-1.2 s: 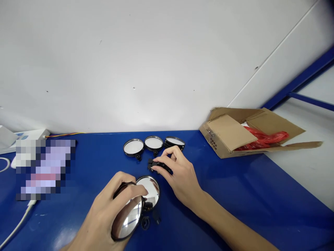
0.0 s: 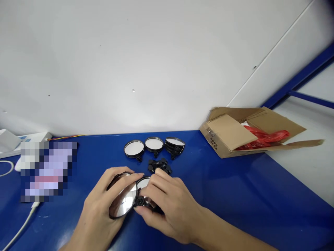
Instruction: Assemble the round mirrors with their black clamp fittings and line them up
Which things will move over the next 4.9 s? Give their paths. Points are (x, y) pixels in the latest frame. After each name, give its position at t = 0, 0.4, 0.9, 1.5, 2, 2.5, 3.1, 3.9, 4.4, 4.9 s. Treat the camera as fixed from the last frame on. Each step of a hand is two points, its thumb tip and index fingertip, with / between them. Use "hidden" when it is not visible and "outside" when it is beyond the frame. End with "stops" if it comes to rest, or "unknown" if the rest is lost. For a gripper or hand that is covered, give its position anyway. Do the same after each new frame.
round black-rimmed mirror: (123, 197) (139, 149) (152, 142) stops
round black-rimmed mirror: (144, 188) (144, 188) (145, 194) (147, 195) (136, 182) (130, 191) (126, 208) (127, 200) stops
black clamp fitting: (157, 217) (157, 217) (157, 217) (158, 217) (152, 191) (153, 204) (159, 210) (160, 157) hidden hidden
left hand: (124, 191)/(139, 178) (126, 180)/(118, 155) (136, 194)/(143, 189) (141, 208)/(148, 178) (141, 190)/(128, 166) (141, 198)/(138, 168) (135, 206)/(143, 212) (133, 201)/(145, 190) stops
right hand: (136, 206)/(144, 202) (149, 155)/(153, 162) (153, 148)/(160, 154) (159, 162)/(167, 180) (145, 187)/(155, 187) (134, 210)/(149, 200) (142, 228)/(149, 229) (160, 159)/(158, 156) (150, 177)/(156, 177) (151, 178)/(154, 173)

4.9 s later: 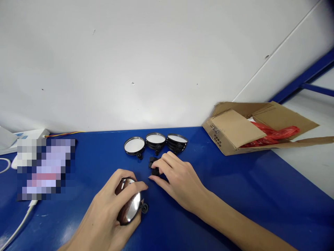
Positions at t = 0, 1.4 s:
round black-rimmed mirror: (128, 201) (139, 150)
left hand: (133, 201)/(147, 189) (129, 180)/(118, 156)
right hand: (153, 176)/(155, 171) (152, 160)/(154, 160)

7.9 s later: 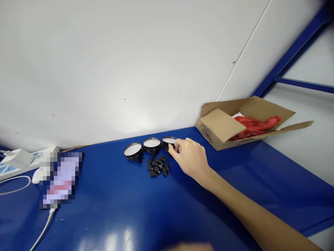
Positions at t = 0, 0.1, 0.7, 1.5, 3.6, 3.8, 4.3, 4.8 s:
round black-rimmed mirror: (170, 142) (170, 141) (154, 148) (142, 189) (136, 195) (145, 200) (135, 200) (127, 188)
black clamp fitting: hidden hidden (167, 157) (161, 171) hidden hidden hidden hidden
right hand: (172, 144)/(178, 154) (172, 144)/(179, 153) (162, 154)/(166, 163) (154, 175)/(162, 178) (134, 226)/(140, 222) outside unknown

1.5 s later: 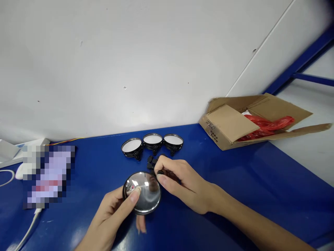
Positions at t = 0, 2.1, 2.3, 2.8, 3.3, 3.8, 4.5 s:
round black-rimmed mirror: (142, 193) (134, 199) (144, 205) (133, 205) (124, 191) (125, 200) (126, 204)
black clamp fitting: (165, 174) hidden hidden hidden hidden (155, 181) (152, 184)
left hand: (142, 187)/(145, 218) (130, 181)/(148, 174) (132, 186)/(154, 178) (128, 180)/(147, 171) (116, 170)/(138, 166) (119, 170)/(145, 175) (123, 177)/(142, 178)
right hand: (157, 178)/(165, 182) (131, 241)/(139, 233) outside unknown

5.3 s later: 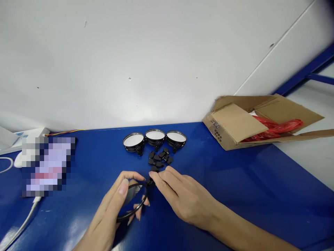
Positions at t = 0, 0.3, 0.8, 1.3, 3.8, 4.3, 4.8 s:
round black-rimmed mirror: (130, 202) (127, 200) (127, 204) (127, 204) (144, 190) stops
black clamp fitting: (153, 181) (152, 181) (151, 191) (153, 196) (148, 211) stops
left hand: (127, 175)/(140, 182) (125, 170)/(142, 176) (128, 168)/(151, 178) (127, 166)/(150, 179) unknown
right hand: (163, 184)/(153, 173) (159, 184)/(148, 175) (156, 192)/(146, 190) (152, 199)/(147, 191) (177, 146)/(174, 139) (178, 144)/(175, 141) (185, 140)/(180, 139)

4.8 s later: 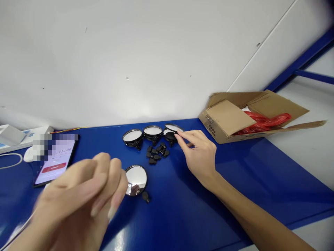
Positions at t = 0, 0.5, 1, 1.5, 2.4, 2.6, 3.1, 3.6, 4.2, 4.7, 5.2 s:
round black-rimmed mirror: (174, 129) (139, 154) (130, 176) (127, 174) (130, 176) (127, 173) (125, 172) (126, 175) (126, 176) (128, 181) (132, 180)
black clamp fitting: hidden hidden hidden (152, 161) (152, 168) (155, 165) (153, 171) (151, 174) (149, 176) (148, 179) (152, 185)
left hand: (103, 175)/(76, 210) (120, 148)/(123, 147) (143, 185)/(141, 160) (137, 175)/(131, 157) (137, 177)/(134, 159) (136, 174)/(132, 157) (136, 173)/(129, 156) (137, 174)/(128, 159) (136, 176)/(129, 162) (134, 177)/(132, 169) (140, 179)/(138, 162)
right hand: (179, 134)/(175, 133) (160, 167)/(154, 166) (150, 188)/(142, 189) (157, 165)/(153, 159) (152, 170)/(151, 166) (155, 169)/(153, 165) (153, 173)/(149, 170) (150, 177)/(148, 173) (150, 178)/(146, 173) (149, 183)/(144, 178) (148, 184)/(148, 183)

